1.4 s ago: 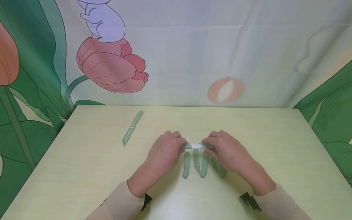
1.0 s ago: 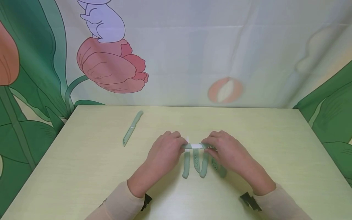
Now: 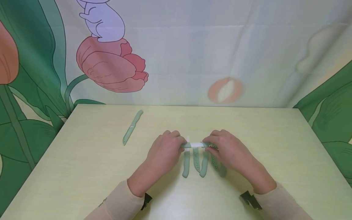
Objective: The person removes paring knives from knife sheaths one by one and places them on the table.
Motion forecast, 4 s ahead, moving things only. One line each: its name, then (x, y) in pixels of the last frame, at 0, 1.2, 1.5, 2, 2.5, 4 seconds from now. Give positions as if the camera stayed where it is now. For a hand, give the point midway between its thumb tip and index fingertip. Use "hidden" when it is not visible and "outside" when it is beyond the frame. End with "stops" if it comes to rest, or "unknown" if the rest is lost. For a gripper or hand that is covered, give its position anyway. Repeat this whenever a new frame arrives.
green paring knife with white blade: (189, 145) (186, 144) (185, 143) (184, 143) (183, 142) (169, 138)
green perforated knife sheath: (210, 145) (212, 144) (212, 143) (213, 143) (213, 142) (197, 139)
left hand: (179, 143) (175, 140) (175, 140) (173, 140) (172, 139) (161, 140)
right hand: (198, 143) (200, 142) (200, 142) (201, 141) (202, 140) (187, 136)

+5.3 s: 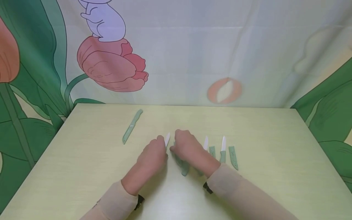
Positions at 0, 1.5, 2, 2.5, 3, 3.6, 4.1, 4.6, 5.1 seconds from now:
green paring knife with white blade: (167, 142) (168, 145) (168, 144) (167, 150) (167, 159) stops
left hand: (160, 146) (164, 147) (165, 146) (162, 144) (161, 139) (157, 134) (151, 127) (142, 117) (139, 114)
right hand: (171, 142) (171, 148) (171, 146) (171, 144) (174, 141) (181, 142) (181, 142) (178, 143) (175, 141)

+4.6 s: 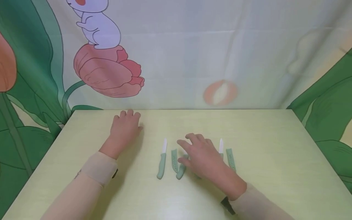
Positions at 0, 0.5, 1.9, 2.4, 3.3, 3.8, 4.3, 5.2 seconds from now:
green paring knife with white blade: (130, 125) (130, 125) hidden (140, 134) (141, 135) (142, 128) (150, 125) (161, 131)
green perforated knife sheath: hidden hidden (133, 141) (145, 143) (149, 139) (154, 134) (163, 132) (176, 134)
left hand: (140, 122) (136, 118) (136, 120) (138, 123) (140, 122) (141, 116) (144, 115) (153, 118)
right hand: (175, 146) (172, 145) (162, 139) (154, 142) (154, 142) (159, 137) (168, 135) (178, 136)

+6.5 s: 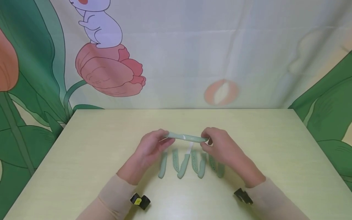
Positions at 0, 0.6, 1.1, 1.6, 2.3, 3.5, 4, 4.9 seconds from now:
green paring knife with white blade: (179, 136) (182, 139) (183, 139) (182, 139) (183, 139) (183, 140) (183, 141) (185, 144)
left hand: (166, 130) (168, 134) (169, 135) (169, 135) (167, 128) (176, 137) (175, 140) (176, 143)

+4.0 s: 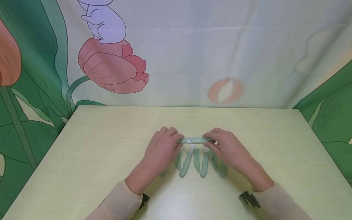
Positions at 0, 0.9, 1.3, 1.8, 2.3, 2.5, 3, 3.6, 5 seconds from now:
green paring knife with white blade: (186, 141) (187, 143) (191, 148) stops
green perforated knife sheath: (200, 141) (202, 144) (202, 148) stops
left hand: (178, 139) (179, 142) (182, 145) stops
right hand: (197, 139) (195, 139) (192, 144) stops

